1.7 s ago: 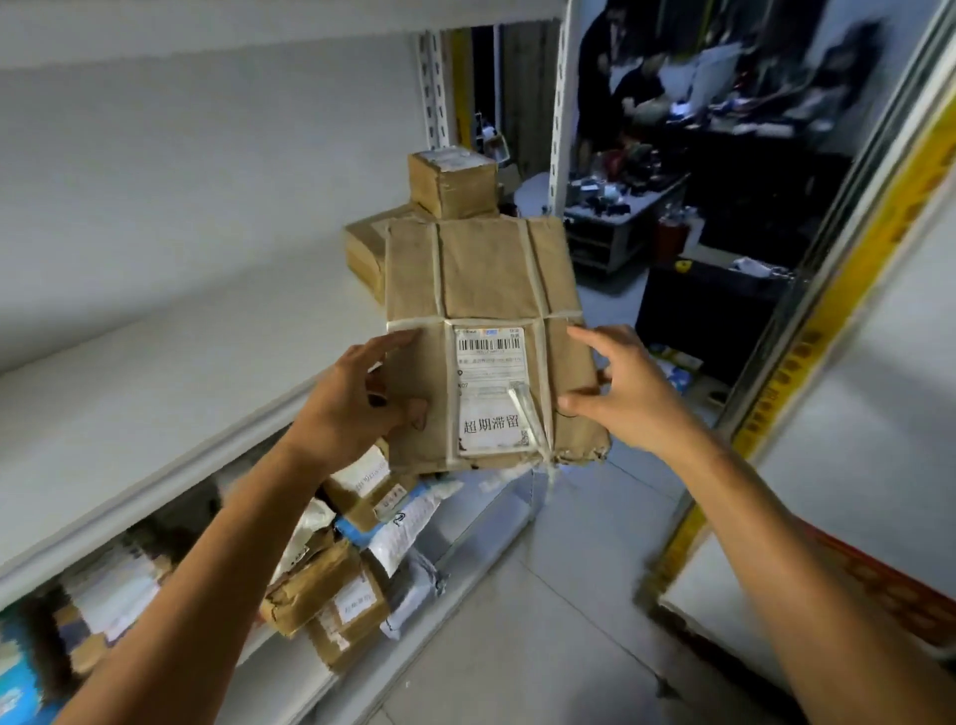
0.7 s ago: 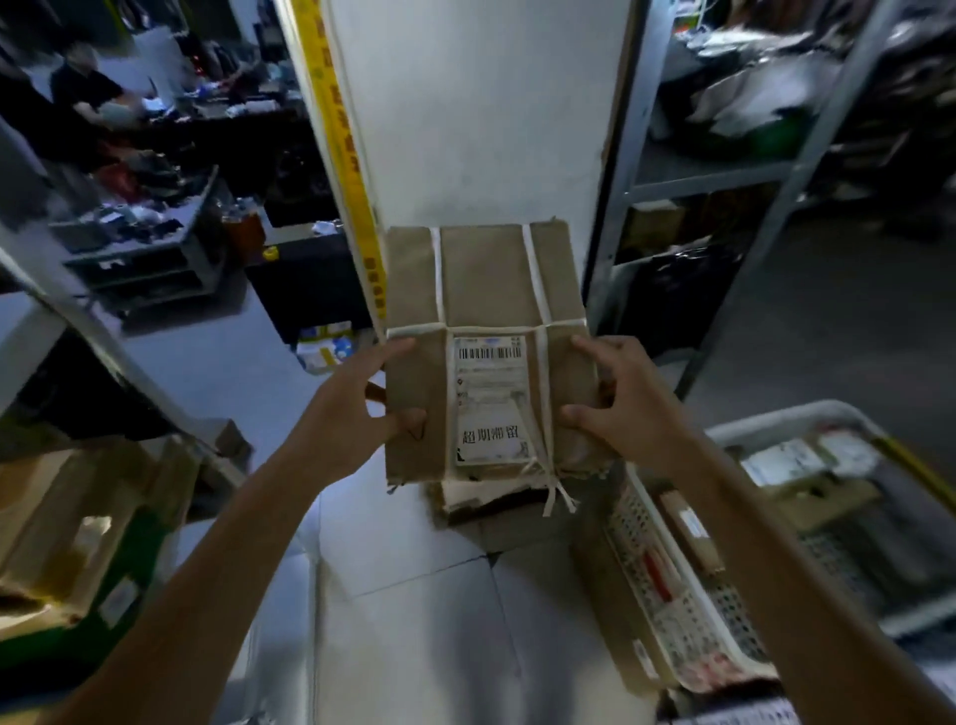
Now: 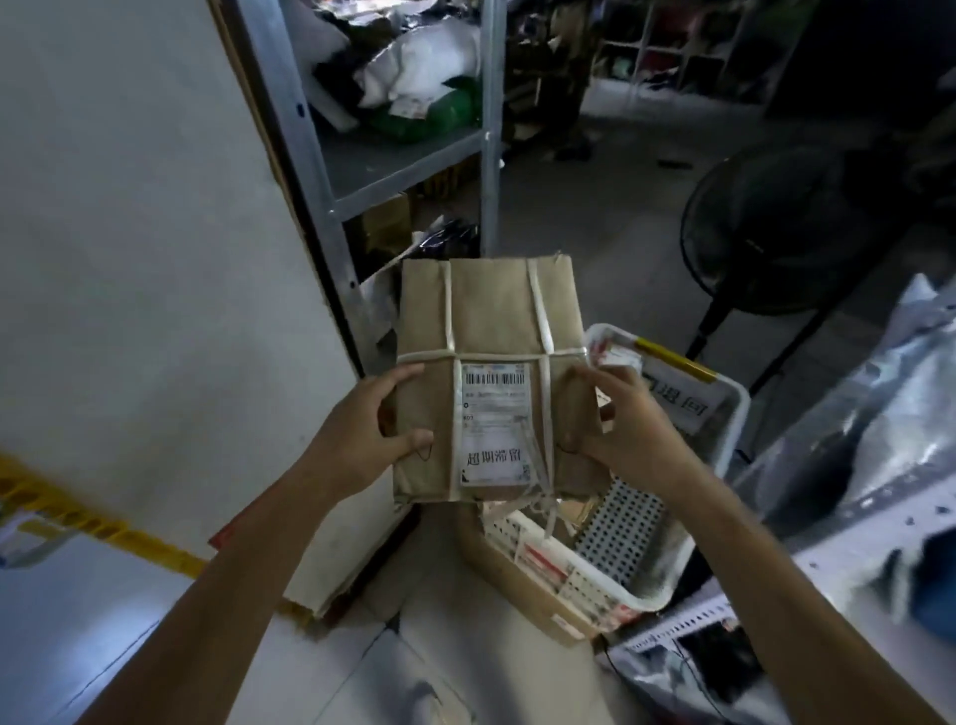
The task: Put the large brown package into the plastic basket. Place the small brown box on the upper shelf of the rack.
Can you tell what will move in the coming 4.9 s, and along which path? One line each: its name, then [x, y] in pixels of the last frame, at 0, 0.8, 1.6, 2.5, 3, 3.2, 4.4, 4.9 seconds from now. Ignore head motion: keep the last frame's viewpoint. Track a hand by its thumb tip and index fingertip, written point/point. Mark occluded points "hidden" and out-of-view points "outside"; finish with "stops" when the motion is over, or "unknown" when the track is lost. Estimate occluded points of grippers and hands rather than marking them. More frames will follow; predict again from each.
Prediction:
large flat brown package with white straps: [494, 377] [616, 418] [610, 370] [608, 366] [610, 351] [613, 333] hidden hidden
left hand: [432, 431]/[421, 362] [555, 432]/[574, 388] [567, 375]/[582, 349] [570, 370]/[582, 349] [577, 350]/[585, 334] [580, 315]/[587, 298] outside unknown
right hand: [570, 437]/[575, 363] [649, 481]/[679, 440] [626, 407]/[651, 384] [624, 398]/[645, 382] [637, 377]/[647, 367] [642, 340]/[654, 332] outside unknown

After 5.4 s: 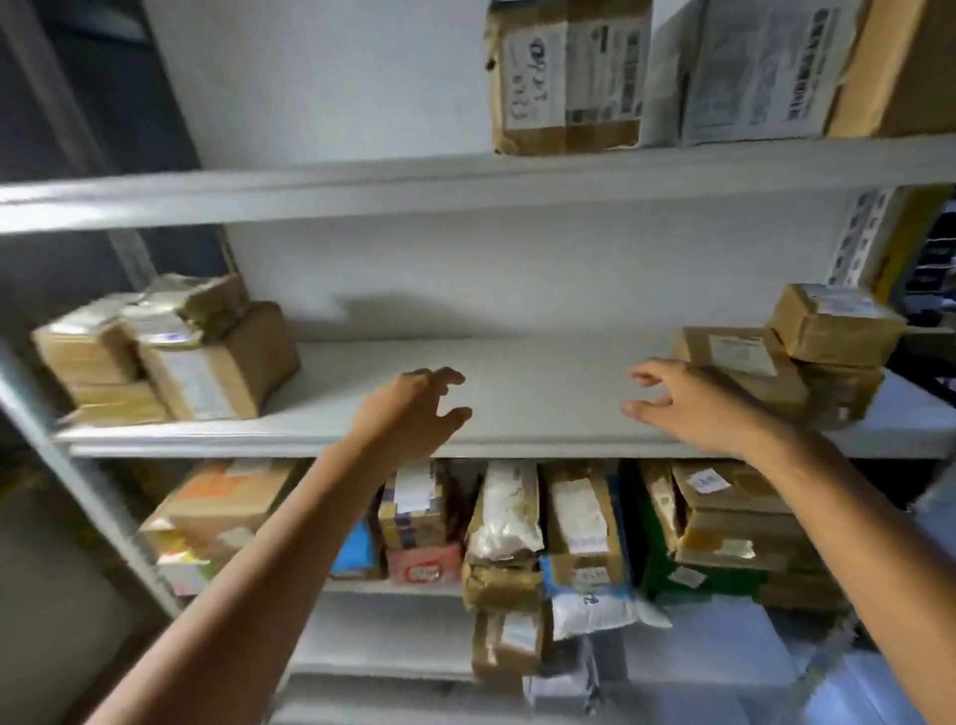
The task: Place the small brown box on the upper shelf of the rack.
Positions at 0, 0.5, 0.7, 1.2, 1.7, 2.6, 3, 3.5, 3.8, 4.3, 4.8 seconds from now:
small crumpled brown box with torn label: [187, 309] [187, 309] [187, 309] [187, 309] [173, 312] [183, 319] [222, 332] [314, 345] [366, 348] [388, 340] [387, 341]
left hand: [473, 408]/[466, 376] [211, 399]/[204, 367] [146, 375]/[139, 344] [108, 324]/[93, 299] [148, 321]/[124, 287] [146, 351]/[121, 302] [179, 369]/[163, 315] [281, 388]/[263, 320] [335, 391]/[319, 324] [351, 381]/[344, 316] [349, 380]/[343, 319]
right hand: [619, 403]/[625, 365] [332, 384]/[339, 350] [260, 362]/[268, 334] [211, 311]/[219, 290] [175, 299]/[189, 281] [171, 334]/[200, 287] [200, 357]/[230, 302] [308, 372]/[339, 311] [374, 377]/[398, 315] [392, 362]/[415, 306] [387, 366]/[413, 314]

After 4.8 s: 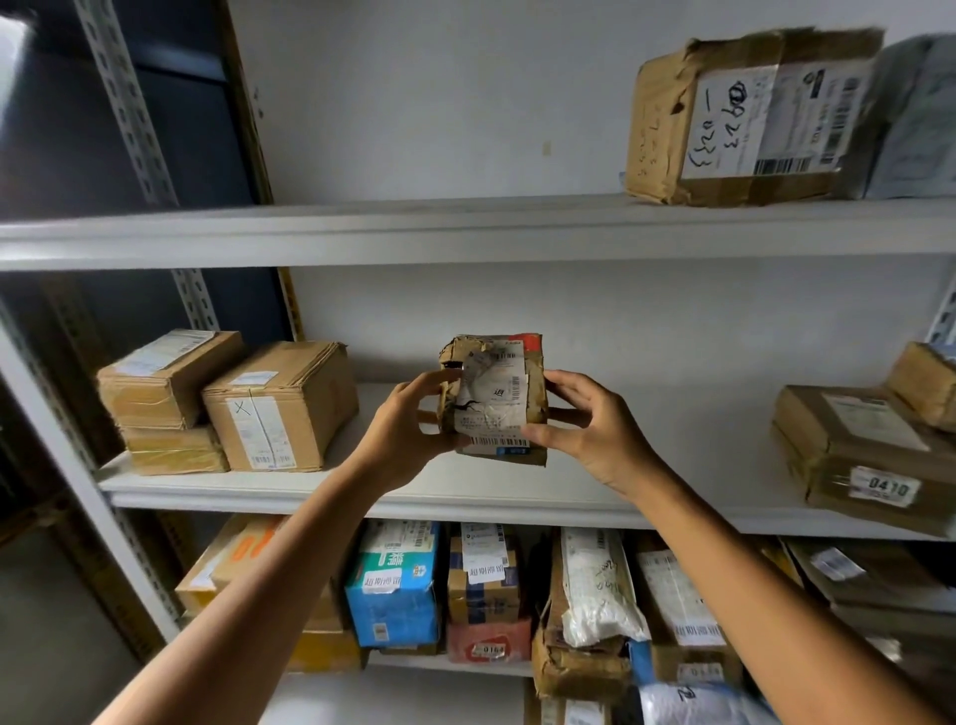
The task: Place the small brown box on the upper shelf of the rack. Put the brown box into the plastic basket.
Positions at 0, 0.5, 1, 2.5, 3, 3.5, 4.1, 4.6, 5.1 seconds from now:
small crumpled brown box with torn label: [494, 396] [499, 390] [506, 386] [816, 408] [892, 389] [900, 397] [878, 396] stops
left hand: [462, 442]/[457, 373] [470, 424]/[464, 358] [473, 423]/[472, 358] [770, 439]/[772, 380] [852, 419]/[846, 364] [855, 409]/[847, 366] [600, 396]/[591, 366] [327, 399]/[327, 373] [233, 396]/[219, 366]
right hand: [521, 433]/[540, 372] [537, 422]/[543, 364] [543, 420]/[555, 363] [866, 462]/[889, 395] [949, 430]/outside [955, 424]/outside [710, 405]/[719, 371] [432, 400]/[442, 369] [319, 389]/[329, 362]

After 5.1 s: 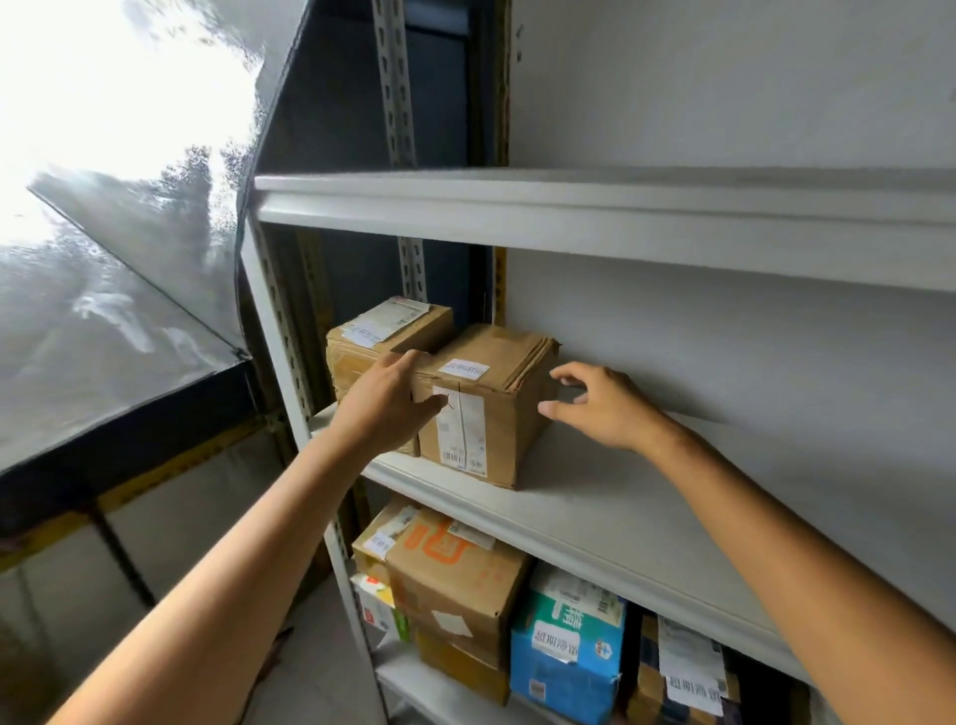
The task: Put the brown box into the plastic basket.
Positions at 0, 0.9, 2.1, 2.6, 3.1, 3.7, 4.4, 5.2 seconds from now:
brown box with X-marked label: [485, 404] [516, 405] [942, 567] hidden hidden hidden hidden hidden
left hand: [446, 392]/[436, 353] [477, 409]/[477, 365] [853, 560]/[876, 474] unknown
right hand: [538, 405]/[550, 369] [543, 413]/[558, 360] outside unknown

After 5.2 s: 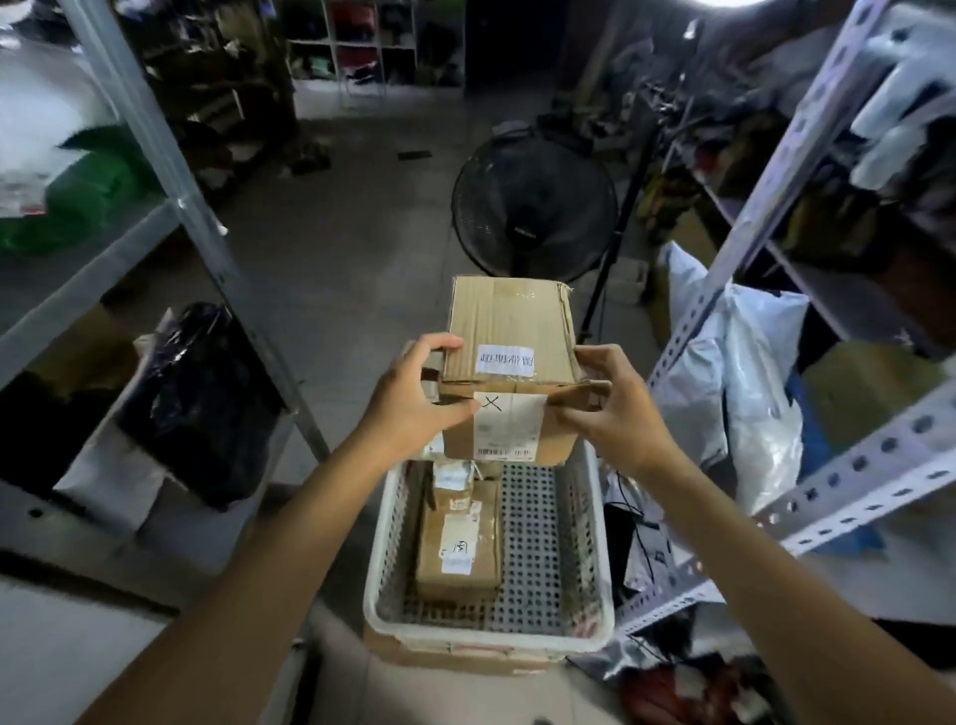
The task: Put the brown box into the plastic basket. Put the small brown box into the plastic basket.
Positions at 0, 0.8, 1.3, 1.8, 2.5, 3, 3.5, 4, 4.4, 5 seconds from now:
brown box with X-marked label: [511, 371] [549, 370] [538, 381] [535, 392] [547, 406] [542, 409] [543, 407] [537, 416] [534, 420] [528, 403]
left hand: [475, 404]/[460, 344] [521, 386]/[512, 356] [521, 407]/[507, 364] [517, 420]/[504, 384] [530, 427]/[522, 398] [518, 430]/[514, 400] [528, 429]/[516, 394] [517, 437]/[509, 407] [520, 436]/[513, 408] [487, 359]/[483, 343]
right hand: [547, 412]/[568, 359] [575, 391]/[595, 376] [563, 413]/[582, 383] [558, 419]/[570, 393] [567, 432]/[580, 413] [555, 436]/[574, 420] [552, 436]/[572, 419] [548, 445]/[563, 423] [552, 437]/[561, 419] [553, 362]/[562, 356]

